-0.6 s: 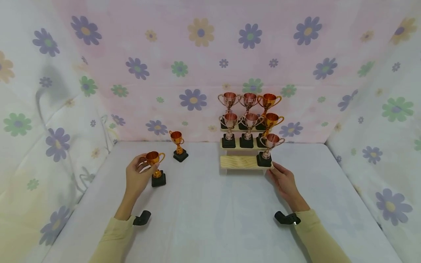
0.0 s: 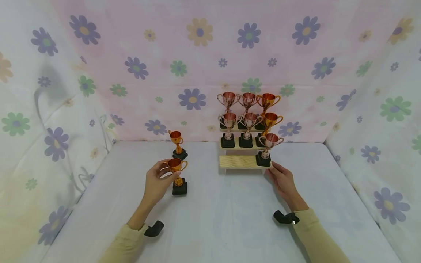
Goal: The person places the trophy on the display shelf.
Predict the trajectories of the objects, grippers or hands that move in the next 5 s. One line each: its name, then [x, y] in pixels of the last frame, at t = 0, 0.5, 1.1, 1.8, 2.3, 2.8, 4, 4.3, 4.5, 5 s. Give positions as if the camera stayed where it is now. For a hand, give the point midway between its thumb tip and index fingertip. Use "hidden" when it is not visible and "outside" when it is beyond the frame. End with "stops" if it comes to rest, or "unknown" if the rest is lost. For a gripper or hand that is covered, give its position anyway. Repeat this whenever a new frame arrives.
small gold trophy with black base: [178, 176] [212, 169] [237, 159] [248, 151] stops
left hand: [172, 166] [208, 161] [236, 150] [246, 142] [246, 141] [245, 142] [192, 168] [174, 159] [158, 153] [145, 146]

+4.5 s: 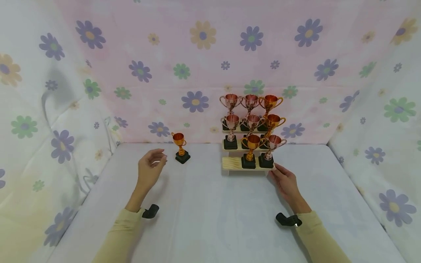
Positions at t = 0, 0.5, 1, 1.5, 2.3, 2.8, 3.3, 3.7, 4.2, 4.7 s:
small gold trophy with black base: [181, 148] [181, 148] [181, 148] [181, 148] [182, 147] [182, 148] [183, 150] [183, 151] [186, 152] [206, 157]
left hand: [161, 154] [149, 147] [160, 146] [166, 143] [174, 138] [176, 139] [178, 143] [178, 144] [182, 145] [202, 149]

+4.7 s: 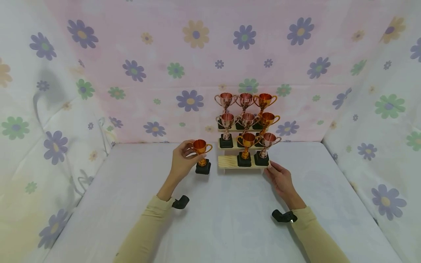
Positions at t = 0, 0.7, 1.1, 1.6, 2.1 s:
small gold trophy with black base: [201, 156] [224, 154] [228, 153] [228, 151] hidden
left hand: [197, 148] [221, 145] [225, 145] [226, 144] unknown

